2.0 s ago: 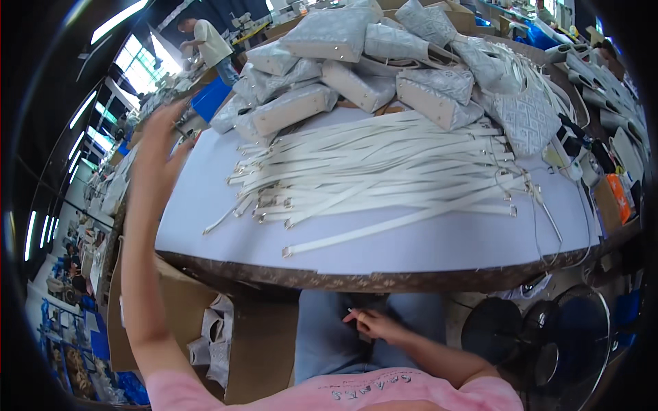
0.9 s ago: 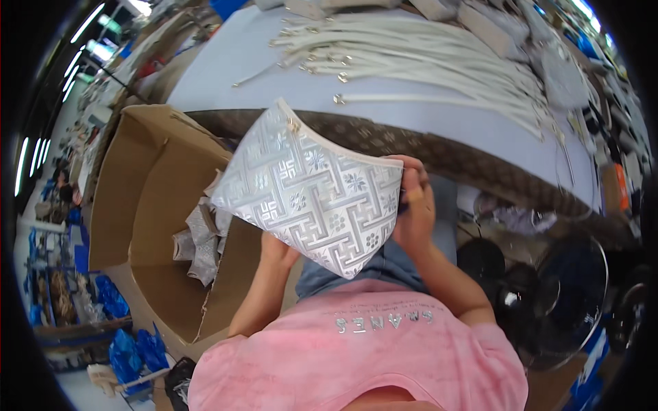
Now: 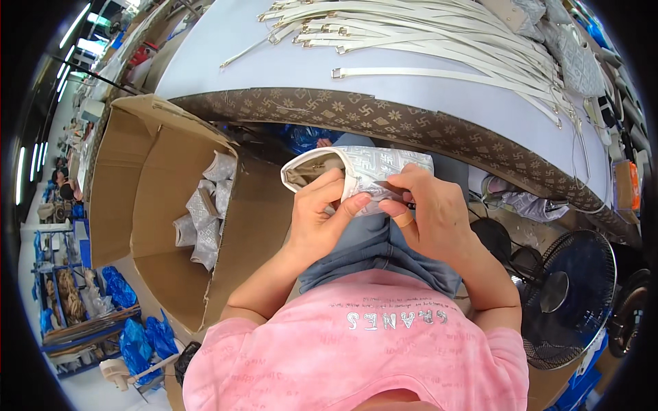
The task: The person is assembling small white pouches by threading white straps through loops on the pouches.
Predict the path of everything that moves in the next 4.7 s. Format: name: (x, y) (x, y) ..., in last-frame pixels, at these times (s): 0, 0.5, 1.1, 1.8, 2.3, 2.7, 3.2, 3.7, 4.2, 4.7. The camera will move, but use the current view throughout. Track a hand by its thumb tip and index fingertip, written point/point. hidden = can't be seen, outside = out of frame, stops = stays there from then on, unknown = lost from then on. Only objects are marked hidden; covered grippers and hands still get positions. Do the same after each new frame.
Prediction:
white patterned zip pouch: (355, 177) (352, 174) (354, 182) (327, 195) (342, 183) (344, 203) (336, 254) (340, 267) stops
small dark thread snips: (394, 192) (382, 183) (394, 189) (397, 198) (402, 185) (416, 185) (414, 244) (420, 238) (426, 230) (420, 230)
left hand: (368, 199)/(363, 194) (374, 192)/(374, 187) (378, 197)/(374, 196) (374, 202)/(372, 200) (367, 206)/(381, 183) (359, 166)/(380, 156) (379, 211)/(391, 211) (396, 222)/(393, 215) (389, 214)/(386, 209) (380, 225)/(377, 214)
right hand: (383, 203)/(396, 181) (377, 192)/(387, 173) (388, 195)/(402, 186) (393, 204)/(406, 194) (386, 181)/(394, 165) (397, 180)/(397, 162) (405, 237)/(399, 225) (406, 235)/(404, 232) (407, 237)/(408, 232) (401, 244)/(404, 228)

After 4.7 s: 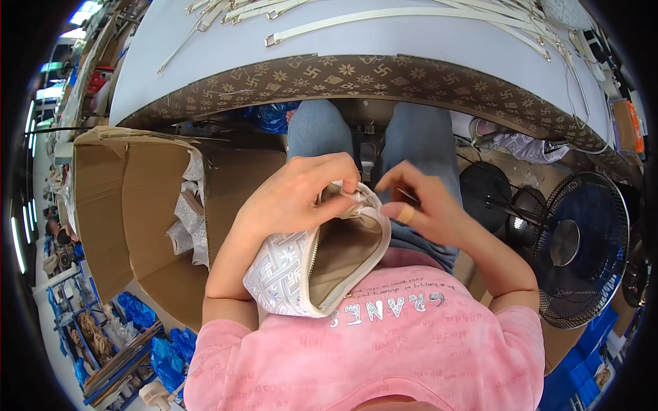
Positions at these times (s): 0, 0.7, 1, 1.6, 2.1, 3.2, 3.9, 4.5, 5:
white patterned zip pouch: (314, 257) (314, 266) (314, 266) (312, 266) (317, 272) (309, 233) (319, 166) (325, 150) (79, 251)
small dark thread snips: (403, 197) (404, 203) (397, 200) (404, 214) (405, 218) (397, 189) (397, 204) (378, 190) (368, 182)
left hand: (352, 202)/(346, 190) (358, 184)/(361, 168) (360, 182)/(363, 164) (344, 203)/(361, 197) (351, 225)/(364, 216) (331, 192)/(329, 171) (344, 216)/(331, 202) (330, 198)/(336, 188) (80, 170)/(70, 147)
right hand: (382, 217)/(384, 197) (409, 212)/(375, 196) (418, 212)/(377, 204) (400, 223)/(375, 219) (403, 229)/(384, 211) (386, 206)/(373, 178) (385, 214)/(392, 184) (382, 208)/(389, 189) (362, 170)/(353, 178)

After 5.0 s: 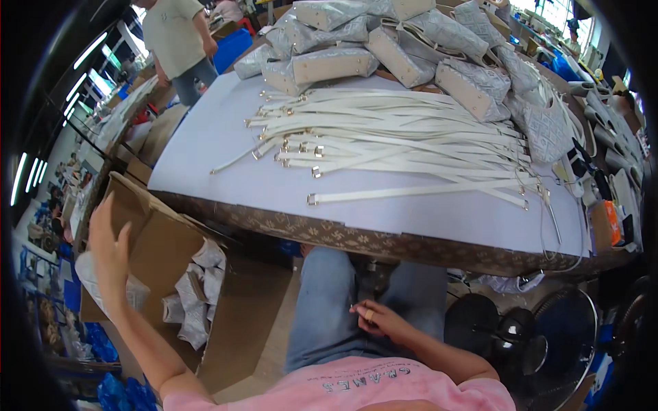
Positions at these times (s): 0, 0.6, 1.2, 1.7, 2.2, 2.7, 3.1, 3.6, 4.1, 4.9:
white patterned zip pouch: (334, 65) (351, 62) (320, 298) (342, 335) (330, 327) (335, 327) (335, 333) (324, 355) (329, 363) (328, 369)
small dark thread snips: (365, 316) (367, 299) (390, 315) (390, 302) (368, 321) (380, 320) (394, 306) (393, 327) (379, 333) (385, 334)
left hand: (132, 221)/(129, 196) (321, 89)/(315, 56) (274, 306)/(301, 286) (348, 334)/(350, 321) (343, 325)/(346, 321) (347, 324)/(351, 316) (335, 301)/(357, 277) (354, 321)/(363, 318) (361, 328)/(362, 326) (366, 334)/(365, 332)
right hand: (361, 307)/(353, 311) (357, 301)/(350, 307) (390, 315)/(366, 308) (373, 298)/(382, 297) (358, 329)/(369, 316) (363, 325)/(373, 312) (373, 302)/(382, 294) (379, 331)/(378, 325) (378, 334)/(372, 336) (374, 343)/(385, 336)

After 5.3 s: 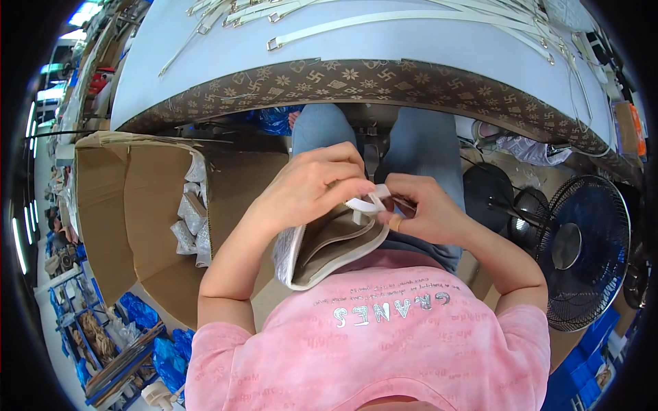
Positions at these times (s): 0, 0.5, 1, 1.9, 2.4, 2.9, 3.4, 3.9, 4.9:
white patterned zip pouch: (329, 241) (334, 238) (334, 241) (338, 245) (336, 243) (336, 242) (337, 241) (335, 237) (301, 197)
small dark thread snips: (403, 204) (415, 180) (403, 227) hidden hidden hidden hidden hidden (377, 190)
left hand: (361, 190)/(358, 184) (371, 200)/(372, 185) (370, 202)/(370, 191) (370, 208)/(371, 200) (369, 208)/(371, 198) (367, 206)/(371, 195) (373, 206)/(369, 195) (362, 194)/(365, 183) (284, 203)/(283, 178)
right hand: (381, 218)/(383, 207) (390, 199)/(387, 192) (391, 222)/(385, 211) (420, 204)/(416, 192) (419, 203)/(419, 197) (413, 201)/(415, 192) (416, 200)/(420, 193) (405, 206)/(407, 190) (363, 188)/(350, 172)

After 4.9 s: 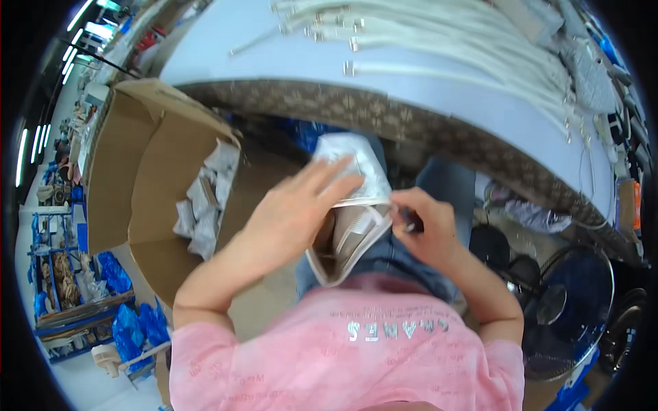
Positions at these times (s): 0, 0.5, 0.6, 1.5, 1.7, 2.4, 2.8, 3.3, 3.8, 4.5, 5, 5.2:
white patterned zip pouch: hidden outside outside (291, 82) (324, 179) (325, 196) (335, 193) (362, 230) (345, 247) (354, 249) stops
small dark thread snips: (409, 219) (396, 195) (392, 190) (409, 189) (363, 169) (364, 190) (403, 189) (444, 189) (410, 208) hidden hidden hidden
left hand: (332, 206)/(341, 184) (243, 7)/outside outside (281, 90)/(281, 80) (336, 179)/(335, 172) (348, 195)/(351, 191) (357, 194)/(358, 185) (382, 168)/(398, 144) (387, 202)/(394, 199) (388, 201)/(392, 198) (400, 206)/(398, 198) (401, 206)/(399, 197)
right hand: (397, 215)/(394, 197) (386, 193)/(377, 198) (384, 191)/(374, 199) (373, 200)/(387, 168) (342, 174)/(367, 137) (361, 198)/(372, 187) (372, 193)/(385, 183) (420, 187)/(424, 182) (413, 202)/(403, 210) (408, 208)/(405, 213) (416, 217)/(425, 216) (414, 215)/(426, 214)

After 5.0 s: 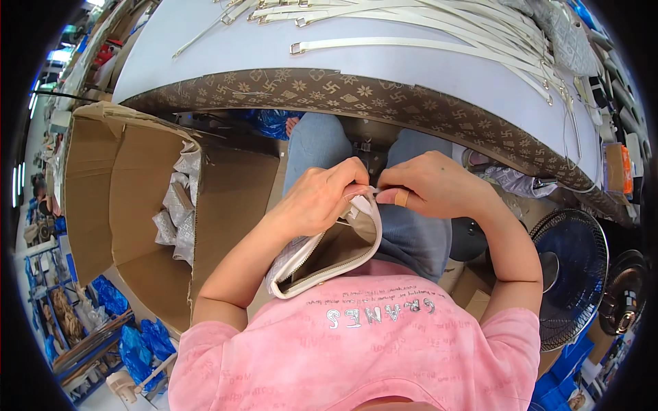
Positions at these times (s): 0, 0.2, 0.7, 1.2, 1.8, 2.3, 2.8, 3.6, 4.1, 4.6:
white patterned zip pouch: (324, 247) (323, 246) (318, 243) (327, 252) (331, 252) (331, 252) (328, 252) (327, 253) (294, 227) (285, 234)
small dark thread snips: hidden hidden (376, 223) (413, 230) (405, 220) (398, 210) (405, 251) (388, 232) (374, 217) (366, 208)
left hand: (363, 189)/(360, 181) (364, 189)/(360, 180) (351, 174)/(351, 168) (369, 236)/(374, 213) (375, 204)/(378, 198) (375, 200)/(383, 184) (366, 208)/(368, 203) (366, 213)/(365, 204) (311, 226)/(298, 212) (306, 211)/(288, 202)
right hand: (383, 198)/(394, 195) (379, 198)/(395, 193) (369, 220)/(370, 211) (386, 236)/(383, 231) (413, 218)/(391, 199) (418, 225)/(388, 211) (385, 252)/(381, 233) (394, 220)/(386, 196) (343, 236)/(333, 187) (327, 224)/(312, 194)

